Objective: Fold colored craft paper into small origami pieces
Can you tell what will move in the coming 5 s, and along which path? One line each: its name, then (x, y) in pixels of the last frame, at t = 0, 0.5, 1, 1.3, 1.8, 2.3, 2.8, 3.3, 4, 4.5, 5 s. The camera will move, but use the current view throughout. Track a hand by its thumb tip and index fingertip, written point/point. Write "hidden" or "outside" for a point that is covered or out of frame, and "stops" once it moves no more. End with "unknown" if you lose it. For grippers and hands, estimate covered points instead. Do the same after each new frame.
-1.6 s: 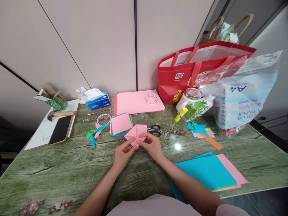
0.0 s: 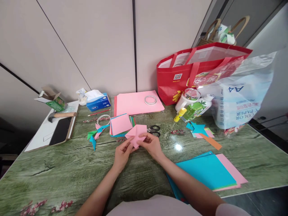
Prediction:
pink folded origami paper: (136, 135) (136, 135) (135, 135) (136, 135) (135, 135) (133, 136) (133, 136) (135, 139) (136, 144) (132, 141) (132, 141)
left hand: (134, 145)/(134, 138) (137, 148)/(134, 138) (138, 148)/(137, 140) (138, 148)/(138, 142) (137, 148)/(137, 141) (136, 148)/(135, 142) (135, 148)/(135, 141) (133, 148)/(134, 143) (131, 144)/(133, 139) (128, 142)/(128, 136) (128, 143)/(129, 137)
right hand: (138, 142)/(139, 138) (137, 143)/(139, 138) (136, 145)/(138, 140) (137, 144)/(138, 141) (137, 143)/(137, 141) (137, 147)/(136, 135) (140, 141)/(144, 125) (145, 133)/(144, 128) (140, 139)/(138, 138) (142, 146)/(134, 142) (136, 152)/(135, 145)

